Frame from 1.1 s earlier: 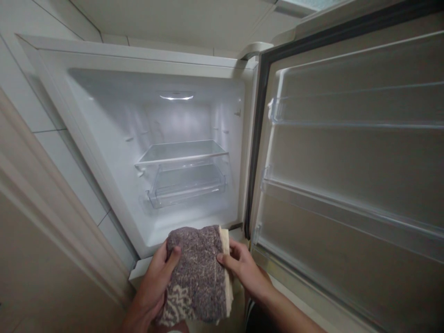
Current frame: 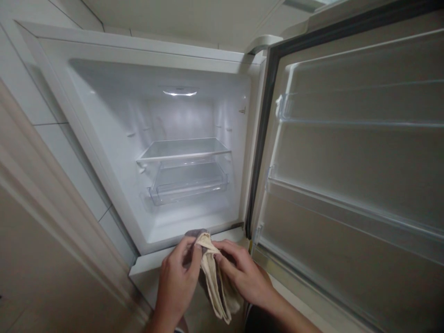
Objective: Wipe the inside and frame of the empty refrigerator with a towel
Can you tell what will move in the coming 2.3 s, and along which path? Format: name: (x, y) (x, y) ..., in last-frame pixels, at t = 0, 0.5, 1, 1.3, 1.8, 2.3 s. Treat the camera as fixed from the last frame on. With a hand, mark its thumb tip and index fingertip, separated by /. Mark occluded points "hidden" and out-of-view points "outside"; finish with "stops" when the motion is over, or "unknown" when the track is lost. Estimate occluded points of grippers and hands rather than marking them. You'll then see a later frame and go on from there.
brown and cream patterned towel: (214, 274) (217, 275) (223, 280) (225, 279) (220, 279) (226, 287)
left hand: (202, 244)/(202, 243) (210, 251)/(215, 246) (213, 248)/(214, 246) (213, 247)/(216, 250) (218, 259)/(216, 253) (217, 268)/(217, 267)
right hand: (215, 254)/(205, 246) (221, 253)/(214, 241) (221, 251)/(212, 249) (222, 249)/(218, 251) (221, 254)/(215, 249) (228, 251)/(223, 248)

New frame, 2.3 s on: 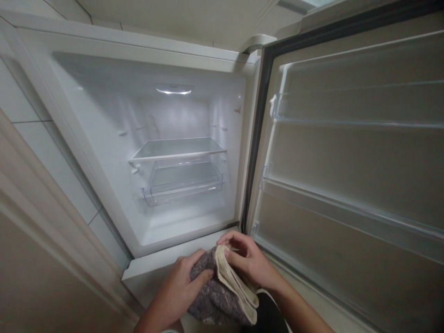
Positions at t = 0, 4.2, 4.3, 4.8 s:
brown and cream patterned towel: (222, 288) (291, 267) (283, 270) (288, 279)
refrigerator door with clear shelves: (344, 171) hidden (396, 174) (389, 174)
left hand: (213, 269)/(212, 267) (297, 296)/(289, 262) (284, 299)/(279, 259) (286, 293)/(285, 271)

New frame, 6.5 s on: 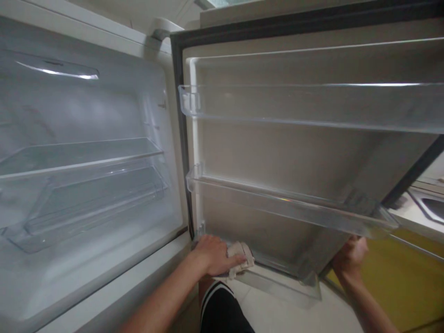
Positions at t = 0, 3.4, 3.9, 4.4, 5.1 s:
brown and cream patterned towel: (234, 259) outside outside (116, 319) (132, 320)
refrigerator door with clear shelves: (291, 162) (234, 163) stops
left hand: (248, 260)/(227, 262) outside outside/(100, 304) (119, 319)/(117, 297) (122, 315)/(123, 298)
right hand: (353, 232)/(339, 233) outside/(93, 315) outside (113, 326)/(103, 323) (139, 296)/(140, 291)

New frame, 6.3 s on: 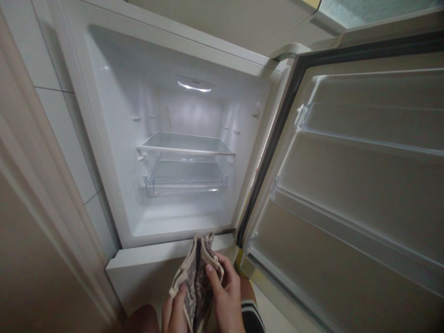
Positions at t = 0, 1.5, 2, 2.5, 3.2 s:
brown and cream patterned towel: (198, 277) (196, 282) (199, 276) (200, 277) (187, 275)
right hand: (209, 265)/(209, 256) (195, 282)/(202, 273) (203, 274)/(204, 279) (209, 272)/(208, 276) (197, 292)/(191, 295)

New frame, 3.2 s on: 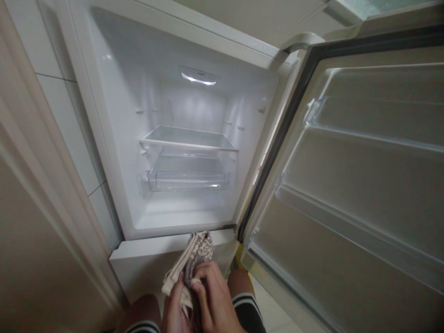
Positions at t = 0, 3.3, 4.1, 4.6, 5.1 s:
brown and cream patterned towel: (190, 266) (167, 202) hidden hidden (164, 202)
left hand: (183, 271)/(186, 264) (153, 234)/(165, 217) (155, 234)/(166, 220) (152, 239)/(166, 221) (151, 236)/(164, 218)
right hand: (200, 283)/(195, 286) (155, 211)/(157, 204) unknown

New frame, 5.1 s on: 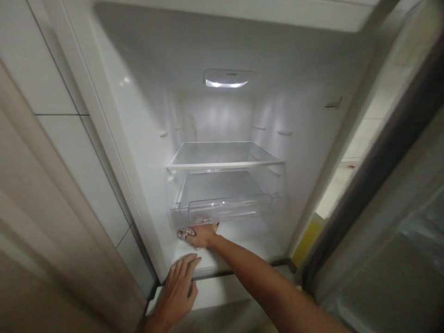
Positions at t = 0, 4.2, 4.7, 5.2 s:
brown and cream patterned towel: (196, 231) (229, 235) (209, 235) (191, 234)
right hand: (184, 237)/(187, 231) (217, 241)/(219, 227) unknown

